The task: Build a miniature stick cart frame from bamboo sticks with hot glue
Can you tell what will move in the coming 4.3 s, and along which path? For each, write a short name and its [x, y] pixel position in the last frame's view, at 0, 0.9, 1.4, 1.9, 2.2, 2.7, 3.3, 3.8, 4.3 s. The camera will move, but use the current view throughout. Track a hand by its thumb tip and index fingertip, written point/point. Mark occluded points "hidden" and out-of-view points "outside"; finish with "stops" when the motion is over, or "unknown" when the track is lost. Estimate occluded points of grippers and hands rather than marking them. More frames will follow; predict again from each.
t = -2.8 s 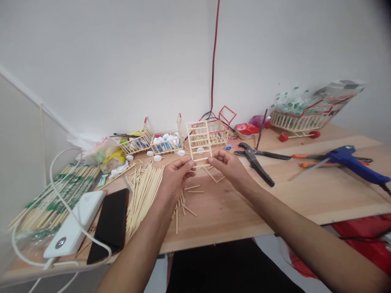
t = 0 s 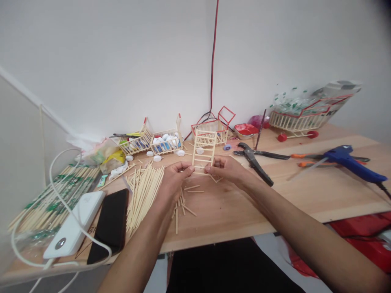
left hand: [197, 167]/[193, 167] [195, 166]/[192, 169] [194, 164]/[190, 169] [188, 158]/[190, 163] [195, 161]/[190, 156] [197, 161]/[194, 164] [193, 161]/[192, 164] [200, 164]/[198, 165] [183, 154]/[184, 155]
right hand: [204, 172]/[209, 170] [203, 173]/[208, 172] [202, 170]/[209, 173] [204, 167]/[209, 173] [205, 165]/[210, 172] [205, 166]/[211, 172] [206, 163]/[208, 170] [207, 160]/[209, 165] [203, 167]/[207, 172]

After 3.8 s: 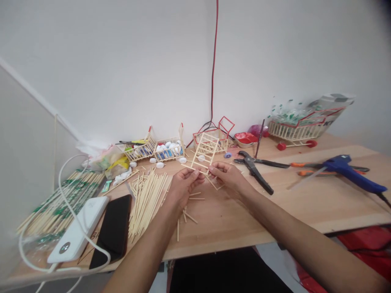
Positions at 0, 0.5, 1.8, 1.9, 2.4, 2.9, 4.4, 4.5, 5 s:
ladder-like bamboo stick frame: [205, 153] [199, 161] [199, 154] [197, 153] [180, 146] [184, 145] [212, 164] [213, 164] [211, 172]
blue hot glue gun: [345, 168] [345, 168] [345, 168] [345, 168] [345, 168] [345, 168] [390, 157] [390, 157] hidden
left hand: [202, 171]/[199, 172] [185, 161]/[186, 162] [187, 164]/[185, 169] [184, 164]/[183, 169] [172, 159]/[170, 163] [174, 159]/[173, 162] unknown
right hand: [208, 168]/[210, 172] [204, 174]/[208, 180] [214, 166]/[218, 171] [227, 156]/[231, 164] [302, 173]/[302, 169] [264, 175]/[259, 166] [182, 179]/[176, 190] [182, 181]/[178, 190] [237, 166]/[232, 169]

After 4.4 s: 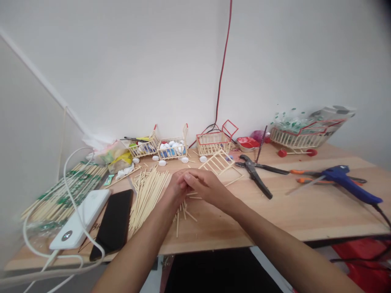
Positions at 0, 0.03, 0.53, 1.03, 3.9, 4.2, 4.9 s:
ladder-like bamboo stick frame: [215, 165] [216, 165] [213, 173] [214, 178] [207, 161] [204, 159] [201, 160]
blue hot glue gun: [386, 168] [383, 168] hidden hidden hidden hidden [227, 181]
right hand: [185, 176]/[179, 186] [186, 178]/[181, 187] [240, 168]/[234, 170] [234, 174]/[235, 182] unknown

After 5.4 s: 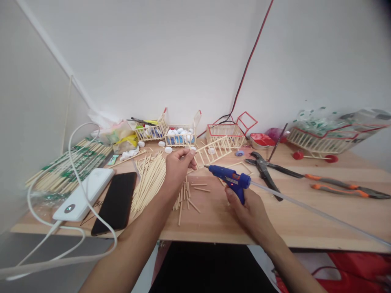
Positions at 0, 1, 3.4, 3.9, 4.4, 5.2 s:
ladder-like bamboo stick frame: [212, 152] [212, 152] [222, 164] stops
left hand: [197, 150]/[196, 155] [197, 150]/[196, 155] [207, 161]/[205, 165] stops
right hand: [228, 188]/[227, 194] [229, 187]/[228, 189] [231, 186]/[229, 190] [233, 185]/[230, 186] unknown

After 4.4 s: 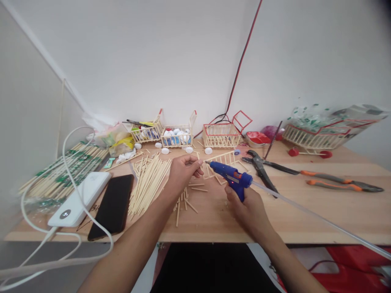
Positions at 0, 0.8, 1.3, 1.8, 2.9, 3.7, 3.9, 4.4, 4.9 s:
ladder-like bamboo stick frame: [219, 164] [219, 163] [219, 164] [216, 157] [209, 148] stops
left hand: [203, 161]/[202, 165] [203, 161]/[202, 166] [204, 161]/[202, 166] [199, 156]/[195, 161] [192, 150]/[188, 154] stops

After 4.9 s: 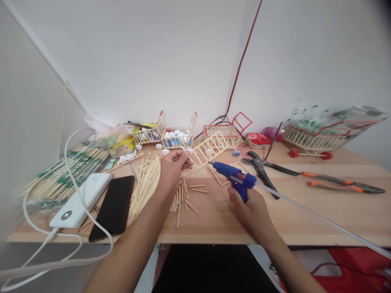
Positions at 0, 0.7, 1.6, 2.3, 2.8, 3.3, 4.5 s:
ladder-like bamboo stick frame: [209, 150] [216, 159] [219, 163] [219, 163] [219, 162] [220, 163] [225, 156]
blue hot glue gun: [236, 177] [243, 174] hidden [241, 175] [241, 175] [247, 176] [255, 173]
left hand: [192, 151]/[189, 155] [201, 156]/[197, 161] [205, 160]/[201, 165] [203, 160]/[200, 164] [203, 159]/[200, 164] [202, 159]/[199, 159] [204, 160]/[202, 161]

